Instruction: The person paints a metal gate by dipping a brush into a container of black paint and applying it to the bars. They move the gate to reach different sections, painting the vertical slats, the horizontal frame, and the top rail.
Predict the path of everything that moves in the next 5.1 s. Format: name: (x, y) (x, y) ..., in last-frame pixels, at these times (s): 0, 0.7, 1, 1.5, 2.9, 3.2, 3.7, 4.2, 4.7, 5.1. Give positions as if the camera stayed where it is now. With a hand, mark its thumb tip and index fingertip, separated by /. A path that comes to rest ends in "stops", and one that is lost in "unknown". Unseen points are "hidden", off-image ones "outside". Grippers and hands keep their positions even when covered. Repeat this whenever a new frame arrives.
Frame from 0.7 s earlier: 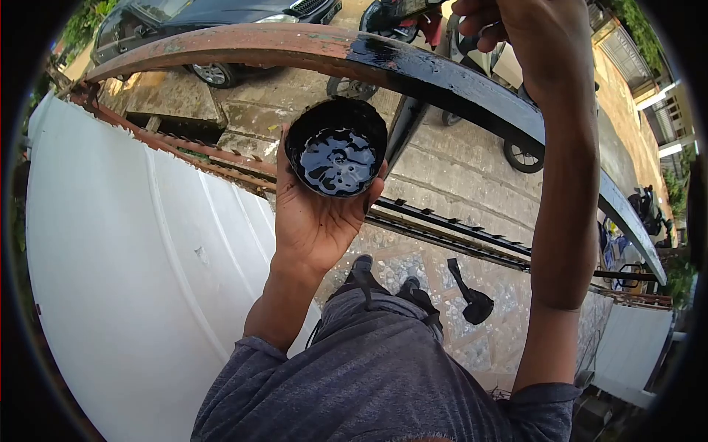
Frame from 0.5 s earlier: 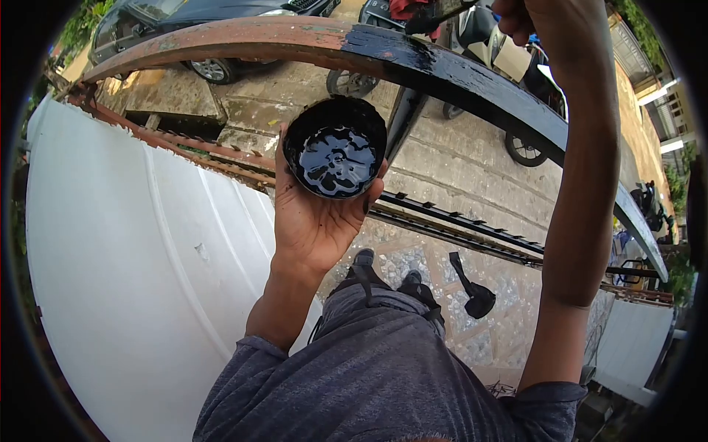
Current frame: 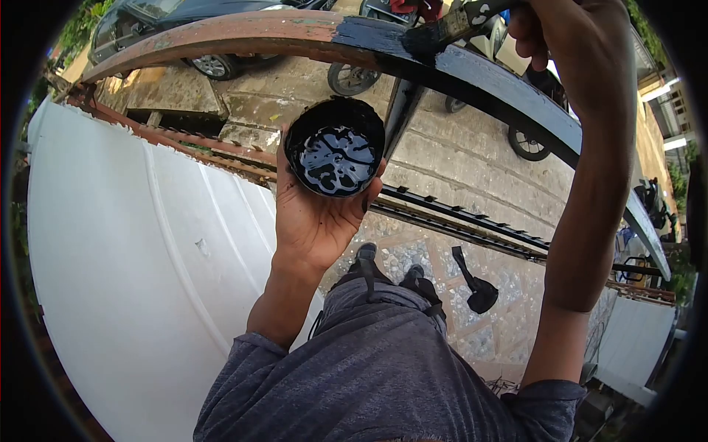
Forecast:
small round container of black paint: (335, 147) (331, 154) (329, 156) (306, 173) (310, 172) (324, 167) (332, 172) (356, 175) (383, 197) (468, 234)
paintbrush with dark handle: (473, 15) outside (495, 2) (367, 130) (502, 156) outside outside (465, 9) (582, 184) (601, 282)
left hand: (277, 136)/(351, 128) (277, 144)/(344, 132) (278, 148)/(328, 135) (260, 169)/(311, 151) (265, 167)/(317, 153) (277, 162)/(331, 148) (291, 161)/(347, 155) (316, 157)/(371, 159) (350, 174)/(403, 180) (460, 213)/(482, 228)
right hand: outside/(503, 4) outside outside (402, 167)/(379, 152) (514, 210)/(509, 182) outside outside outside (654, 95)/(630, 78) (636, 313)/(621, 285)

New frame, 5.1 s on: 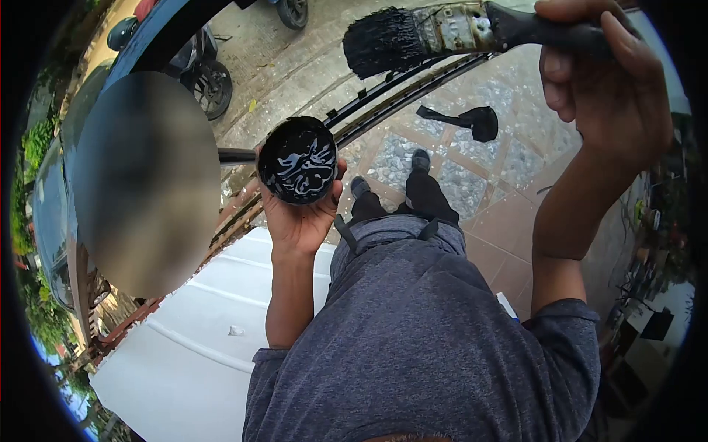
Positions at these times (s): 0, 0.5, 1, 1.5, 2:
small round container of black paint: (298, 160) (512, 106) (605, 133) (643, 147) (658, 130)
paintbrush with dark handle: (492, 29) (595, 159) (636, 170) (659, 169) (669, 162)
left hand: (261, 161)/(309, 134) (502, 81)/(521, 102) (604, 116)/(608, 133) (645, 138)/(644, 150) (659, 123)/(659, 132)
right hand: (628, 29)/outside (610, 174)/(603, 165) (642, 190)/(638, 180) (662, 182)/(660, 178) (670, 171)/(667, 165)

